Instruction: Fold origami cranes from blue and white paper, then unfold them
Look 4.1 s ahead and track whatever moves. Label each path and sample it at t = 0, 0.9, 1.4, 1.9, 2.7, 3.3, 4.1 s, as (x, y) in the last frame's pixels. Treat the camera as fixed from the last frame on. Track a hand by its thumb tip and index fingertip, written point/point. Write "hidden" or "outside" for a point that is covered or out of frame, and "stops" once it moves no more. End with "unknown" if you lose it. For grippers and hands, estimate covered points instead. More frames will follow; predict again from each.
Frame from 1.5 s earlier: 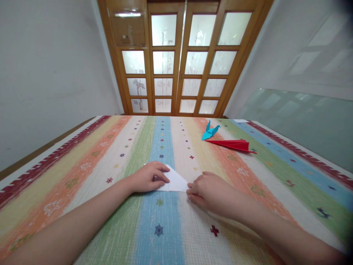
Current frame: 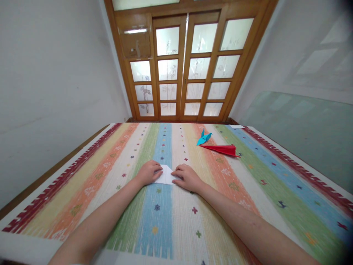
left hand: (162, 172)/(164, 170) (160, 172)/(161, 169) (158, 175)/(163, 170) (161, 178)/(166, 179) (165, 173)/(168, 173) (164, 172)/(165, 173) (162, 172)/(162, 169)
right hand: (173, 182)/(171, 175) (174, 181)/(173, 173) (172, 182)/(176, 175) (173, 183)/(172, 173) (172, 185)/(164, 181) (156, 206)/(151, 200) (175, 177)/(176, 169)

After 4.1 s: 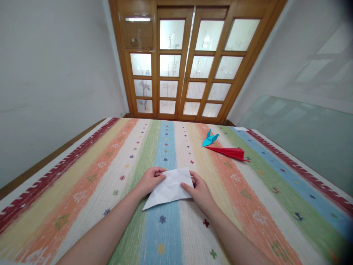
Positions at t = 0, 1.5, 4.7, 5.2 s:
white origami paper: (170, 187) (164, 195) stops
right hand: (182, 183)/(183, 173) (183, 194)/(173, 193) (176, 195)/(171, 193) (175, 194)/(171, 193)

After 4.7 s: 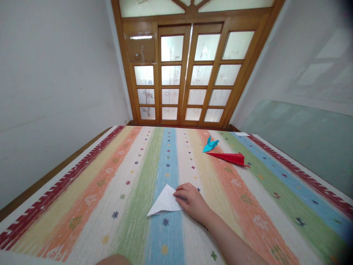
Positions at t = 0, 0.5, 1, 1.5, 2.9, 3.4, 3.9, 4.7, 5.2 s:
white origami paper: (165, 202) (165, 201) (171, 195) (173, 200) (171, 206) (175, 199) (175, 199) (175, 198) (179, 200)
right hand: (178, 198)/(174, 197) (177, 198)/(173, 196) (178, 197)/(174, 196) (178, 197)/(174, 195) (182, 225)/(171, 218) unknown

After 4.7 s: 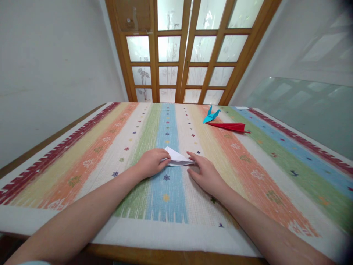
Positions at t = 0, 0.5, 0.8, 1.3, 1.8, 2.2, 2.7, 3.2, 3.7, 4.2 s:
white origami paper: (176, 158) (181, 158) (180, 159) (182, 161) (182, 163) (183, 164) (183, 161) (183, 166) (183, 166) (179, 167)
left hand: (169, 161)/(172, 161) (172, 167)/(177, 158) (173, 165)/(179, 156) (176, 166)/(179, 159) (172, 168)/(182, 161) (177, 172)/(184, 160) (172, 165)/(181, 159) (173, 159)/(181, 154) (171, 164)/(182, 151) (175, 161)/(178, 154)
right hand: (191, 169)/(187, 153) (193, 164)/(189, 157) (192, 164)/(189, 159) (193, 162)/(197, 145) (190, 165)/(193, 147) (186, 170)/(187, 154) (187, 166)/(190, 152) (187, 166)/(191, 149) (187, 168)/(187, 150) (196, 169)/(184, 163)

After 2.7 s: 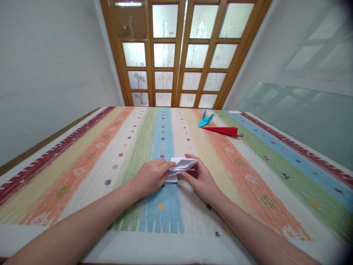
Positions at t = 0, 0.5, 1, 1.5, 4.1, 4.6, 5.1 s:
white origami paper: (178, 167) (178, 172) (177, 172) (174, 174) (171, 175) stops
left hand: (167, 171)/(175, 165) (167, 165)/(175, 160) (166, 171)/(177, 157) (169, 167)/(172, 160) (189, 235)/(186, 209) (163, 173)/(168, 172) (163, 181)/(169, 174)
right hand: (182, 172)/(185, 157) (181, 173)/(186, 154) (182, 175)/(182, 156) (190, 176)/(179, 170) unknown

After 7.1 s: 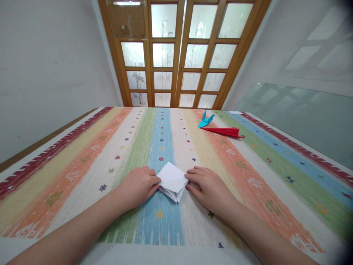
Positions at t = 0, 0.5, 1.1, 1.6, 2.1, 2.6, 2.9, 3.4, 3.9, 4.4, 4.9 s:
white origami paper: (173, 181) (173, 182) (174, 193) (177, 201) (178, 202) (177, 202) (177, 201) (181, 202) (182, 203) (183, 194) (180, 186)
left hand: (160, 185)/(159, 187) (164, 189)/(167, 186) (162, 183)/(165, 184) (165, 190)/(171, 186) (168, 196)/(175, 184) (165, 199)/(175, 183) (161, 198)/(172, 185) (166, 201)/(178, 194) (169, 223)/(181, 196) (169, 206)/(180, 196) (165, 187)/(172, 187)
right hand: (189, 185)/(183, 179) (186, 184)/(183, 183) (185, 182)/(190, 191) (185, 184)/(190, 190) (182, 186)/(176, 183) (183, 193)/(174, 180) (189, 192)/(177, 180) (197, 191)/(183, 183) (192, 196)/(181, 184) (189, 190)/(179, 184) (189, 190)/(182, 184)

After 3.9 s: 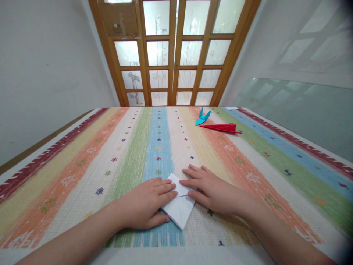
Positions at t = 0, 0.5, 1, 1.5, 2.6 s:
white origami paper: (180, 202) (181, 193) (178, 186) (191, 196) (171, 181)
left hand: (167, 224)/(180, 195) (167, 206)/(178, 195) (162, 188)/(169, 187) (171, 203)/(180, 204) (150, 171)/(155, 172)
right hand: (190, 194)/(178, 183) (186, 188)/(177, 183) (187, 189)/(179, 183) (191, 182)/(183, 160) (187, 181)/(180, 168)

